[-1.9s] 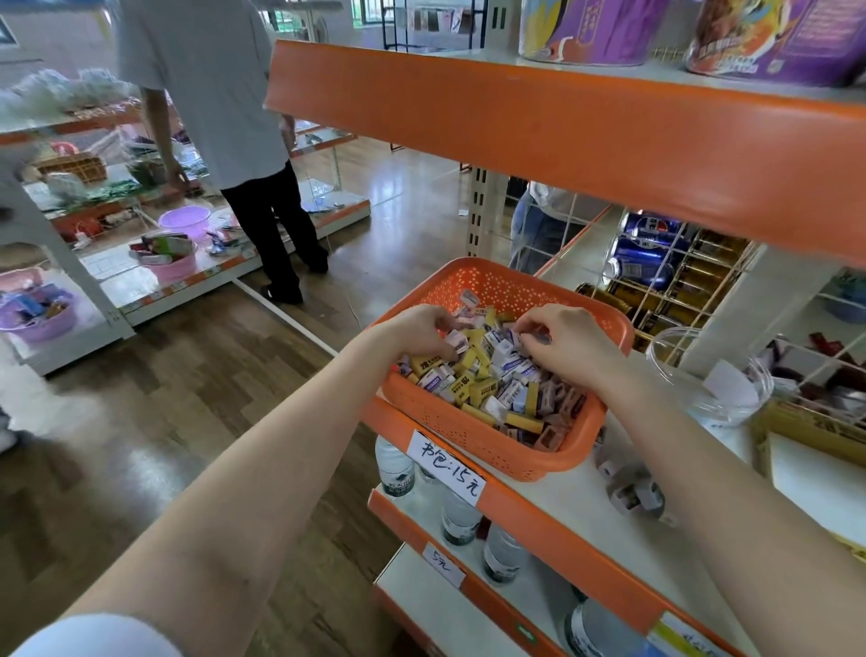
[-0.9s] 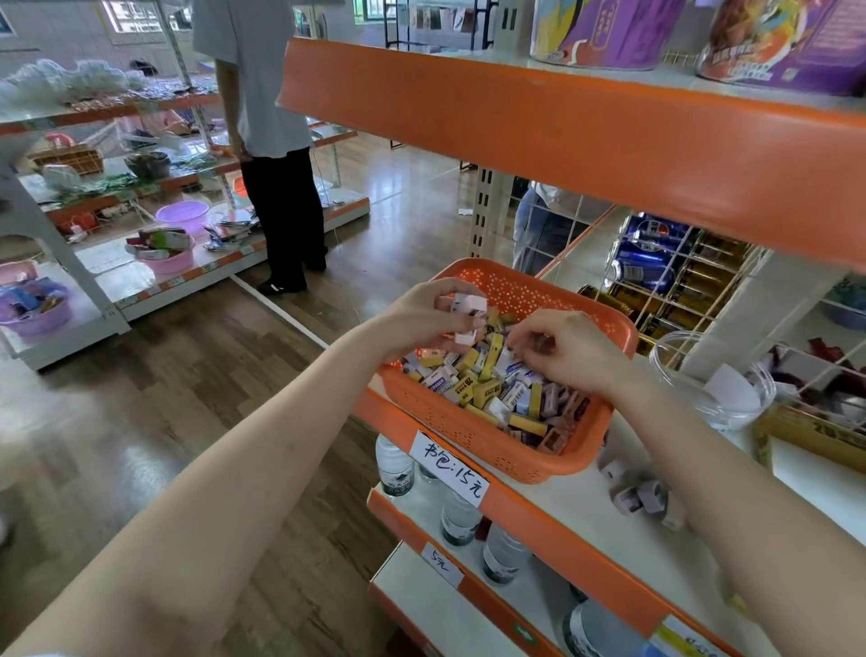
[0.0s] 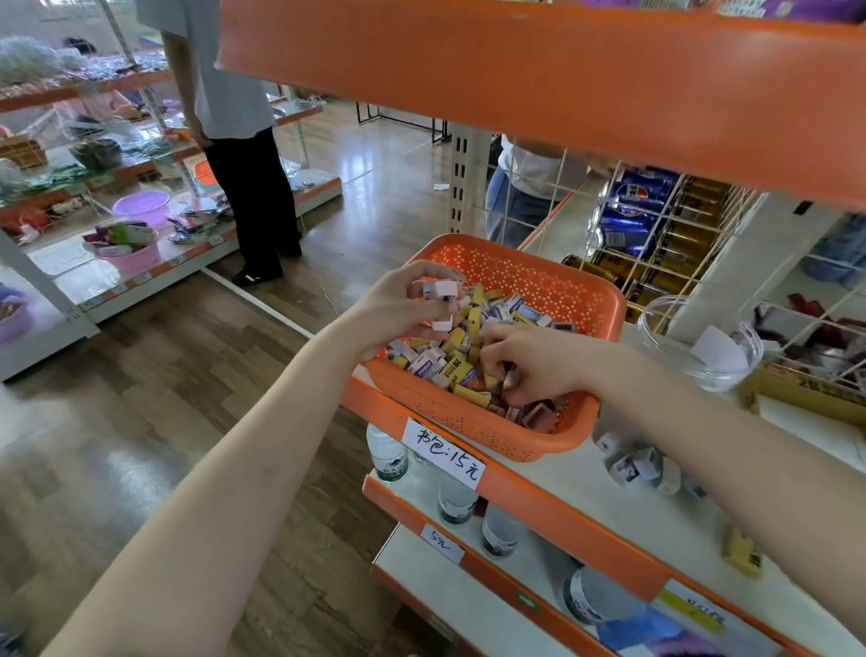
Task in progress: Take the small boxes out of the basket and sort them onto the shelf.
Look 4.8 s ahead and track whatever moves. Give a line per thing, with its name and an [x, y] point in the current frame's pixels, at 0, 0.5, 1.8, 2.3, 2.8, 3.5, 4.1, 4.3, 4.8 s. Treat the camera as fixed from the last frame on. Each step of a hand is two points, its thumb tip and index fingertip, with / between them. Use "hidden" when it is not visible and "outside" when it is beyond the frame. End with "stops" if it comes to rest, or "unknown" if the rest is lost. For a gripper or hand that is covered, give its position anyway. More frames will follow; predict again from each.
bunch of small pale pink boxes: [441, 301] [439, 298] [680, 436] hidden hidden hidden hidden hidden hidden
small pale box: [510, 378] [508, 372] [719, 460] hidden hidden hidden hidden hidden hidden
small yellow box: hidden hidden hidden hidden [479, 395] [510, 339] [827, 454] [807, 518] [787, 516]
small yellow box: hidden hidden hidden hidden [526, 401] [569, 359] outside outside outside
left hand: [460, 310]/[461, 282] [456, 308]/[459, 278] [659, 440]/[703, 434] [521, 343]/[542, 330] [471, 387]/[485, 383] [510, 339]/[521, 333] [830, 469]/[846, 456] [823, 513]/[842, 517] [783, 436]/[808, 441]
right hand: [512, 398]/[507, 381] [494, 365]/[483, 357] [732, 446]/[711, 441] [588, 334]/[573, 320] [534, 408]/[494, 396] [559, 372]/[536, 334] outside outside outside

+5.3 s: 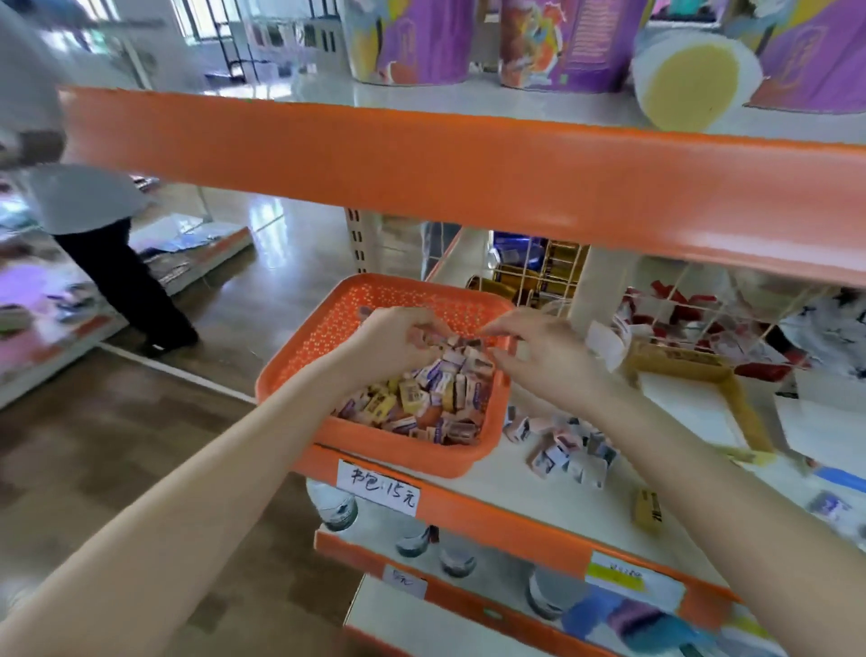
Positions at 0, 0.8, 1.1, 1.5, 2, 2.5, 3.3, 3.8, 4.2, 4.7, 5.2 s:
small white and blue box: hidden [432, 370] [418, 357] [511, 327] [690, 433] [677, 487] [674, 488] [672, 488] [675, 488] [818, 478] outside
small white and blue box: hidden hidden [464, 390] [561, 355] [738, 466] [725, 483] [725, 483] [725, 483] [725, 485] outside outside
left hand: [439, 351]/[451, 337] [437, 386]/[448, 345] [419, 374]/[431, 332] [522, 348]/[528, 305] [696, 448]/[723, 411] [675, 473]/[709, 451] [443, 347]/[462, 324] [664, 453]/[692, 439] [653, 473]/[684, 468] [798, 464]/[817, 460] outside/[860, 498]
right hand: [485, 348]/[475, 329] [479, 381]/[480, 379] [472, 383]/[468, 374] [572, 361]/[563, 348] [751, 474]/[753, 464] [761, 450]/[738, 439] [505, 348]/[490, 343] [718, 454]/[704, 443] [732, 487]/[726, 477] outside outside

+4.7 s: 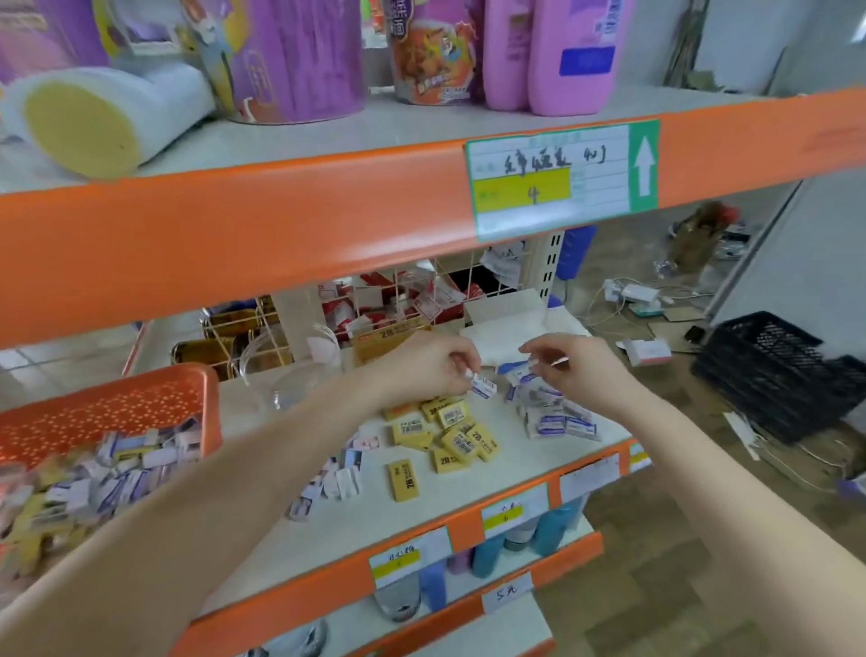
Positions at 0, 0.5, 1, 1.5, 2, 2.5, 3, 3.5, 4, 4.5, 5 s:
small white and blue box: [480, 386] [531, 387] hidden hidden hidden hidden hidden hidden hidden hidden hidden
small white and blue box: [521, 373] [565, 389] hidden hidden hidden hidden hidden hidden hidden hidden hidden
small pale blue box: hidden hidden hidden hidden hidden hidden [114, 442] [93, 442] [92, 443] [81, 433] [175, 392]
small white boxes: hidden hidden hidden hidden hidden hidden [169, 458] [166, 470] [174, 464] [148, 448] [242, 394]
left hand: [471, 381]/[480, 371] [530, 387]/[522, 376] [413, 340]/[417, 345] [59, 501]/[78, 479] [114, 484]/[123, 459] [162, 468]/[159, 445] [114, 446]/[107, 437] [94, 450]/[89, 422] [96, 449]/[91, 421] [100, 429]/[92, 412] [194, 402]/[190, 376]
right hand: [538, 366]/[521, 353] [585, 392]/[575, 376] [462, 338]/[446, 334] [196, 415]/[171, 414] [176, 423]/[150, 427] [199, 453]/[190, 428] [169, 451]/[171, 442] [171, 484]/[138, 471] [164, 480]/[168, 450] [128, 462]/[156, 443] [250, 386]/[229, 386]

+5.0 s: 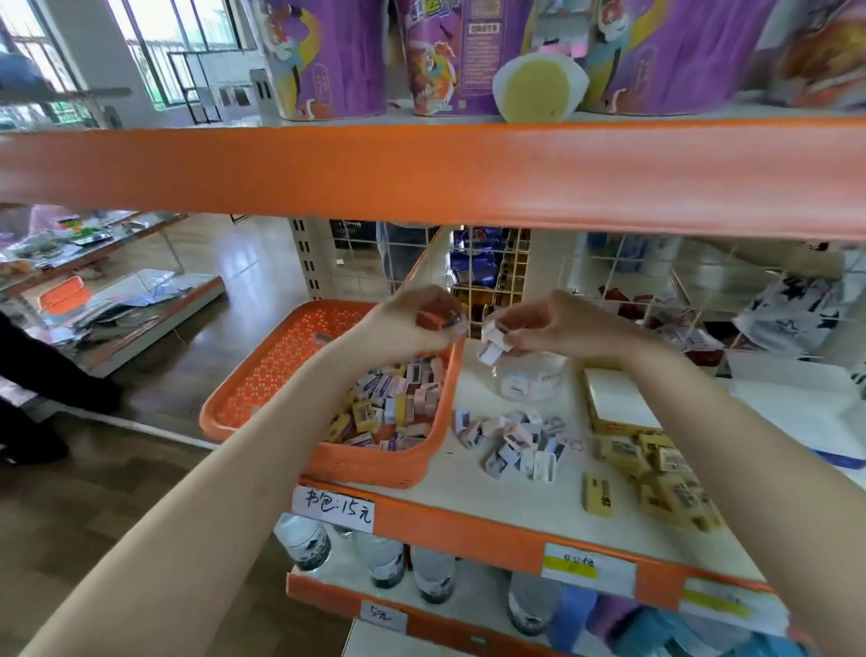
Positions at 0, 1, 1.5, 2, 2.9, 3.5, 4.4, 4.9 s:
small pale blue box: [451, 322] [518, 390] hidden hidden hidden hidden hidden hidden
small white boxes: [492, 344] [536, 419] hidden hidden hidden hidden hidden hidden
small yellow box: hidden hidden hidden hidden [366, 406] [359, 376] [643, 425] [643, 458]
small yellow box: hidden hidden hidden hidden hidden [398, 328] [723, 420] [679, 465]
left hand: [460, 335]/[464, 314] [502, 390]/[519, 369] [413, 345]/[425, 335] [362, 406]/[369, 385] [370, 423]/[373, 386] [363, 397]/[371, 355] [642, 451]/[663, 404] [655, 483]/[654, 424]
right hand: [502, 340]/[485, 335] [563, 440]/[528, 413] [470, 342]/[464, 329] [387, 389]/[374, 384] [374, 401]/[391, 391] [395, 335]/[396, 309] [703, 431]/[715, 397] [669, 475]/[671, 453]

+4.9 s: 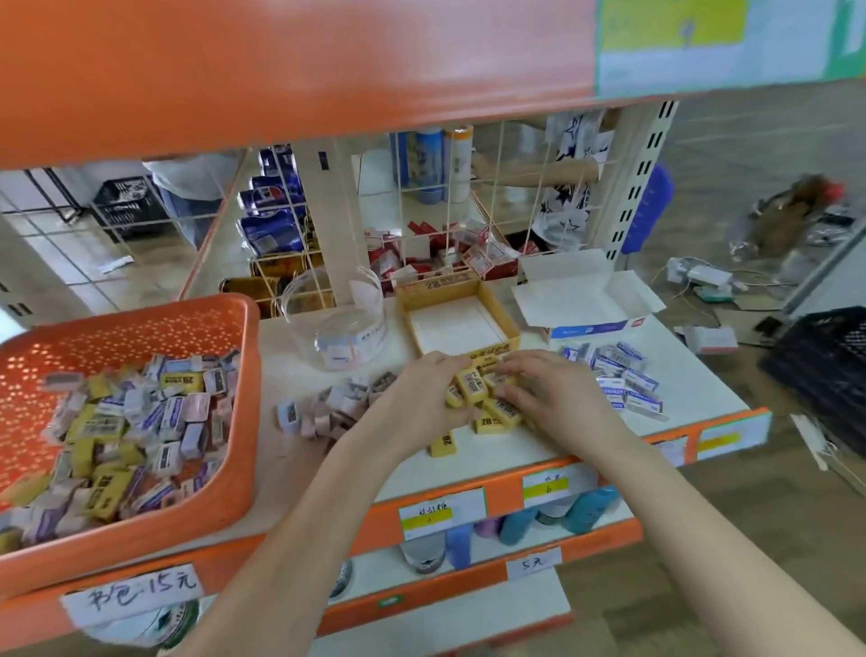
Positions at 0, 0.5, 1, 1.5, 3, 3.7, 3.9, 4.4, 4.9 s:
pile of yellow boxes: [484, 404] [481, 396] [500, 396] [500, 396] [500, 400] [498, 398] [504, 410] [480, 384] [480, 384]
pile of pastel boxes: [336, 408] [336, 408] [348, 420] [349, 424] [339, 426] stops
left hand: [483, 405]/[473, 349] [460, 402]/[449, 352] [356, 439]/[354, 402] [384, 456]/[303, 389] [495, 419]/[489, 364] [508, 423]/[489, 359] [519, 433]/[500, 360] [601, 396]/[589, 329] [613, 388]/[606, 338]
right hand: [494, 392]/[492, 370] [512, 389]/[482, 355] [348, 449]/[341, 362] [352, 452]/[328, 387] [502, 427]/[488, 376] [527, 394]/[501, 356] [521, 379]/[507, 347] [614, 388]/[624, 340] [629, 364]/[625, 332]

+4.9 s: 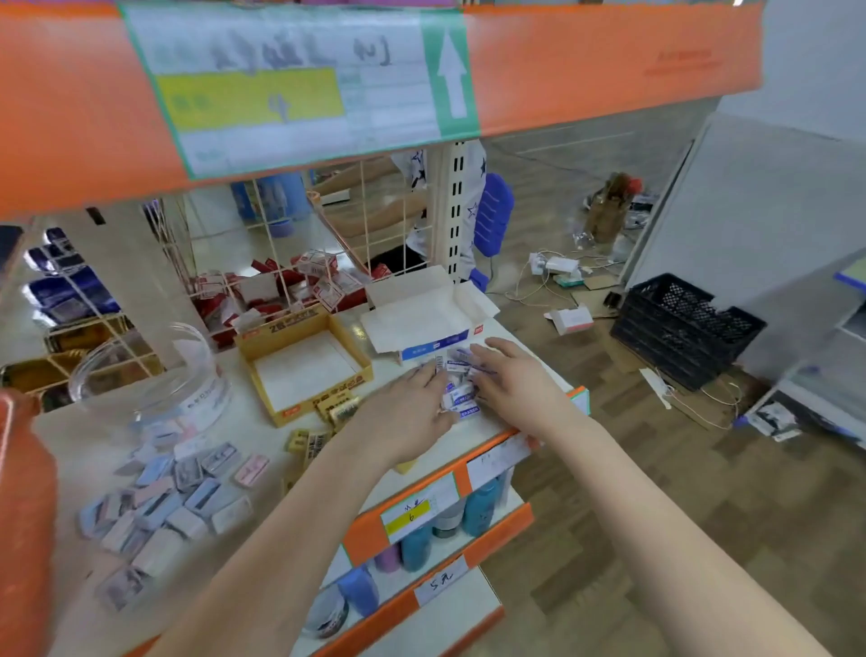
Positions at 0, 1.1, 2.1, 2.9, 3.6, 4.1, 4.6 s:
orange plastic basket: [19, 522] outside outside stops
pile of white and blue boxes: [460, 385] hidden hidden hidden hidden [412, 411] [412, 411]
small pale blue box: hidden hidden outside outside outside [156, 480] hidden
small white box with dark mark: hidden hidden hidden outside outside [169, 479] [163, 501]
left hand: [457, 399]/[448, 352] outside outside outside outside [120, 496]/[154, 452] outside/[27, 417]
right hand: [473, 372]/[467, 342] outside outside outside outside [196, 482]/[185, 458] [132, 433]/[98, 414]

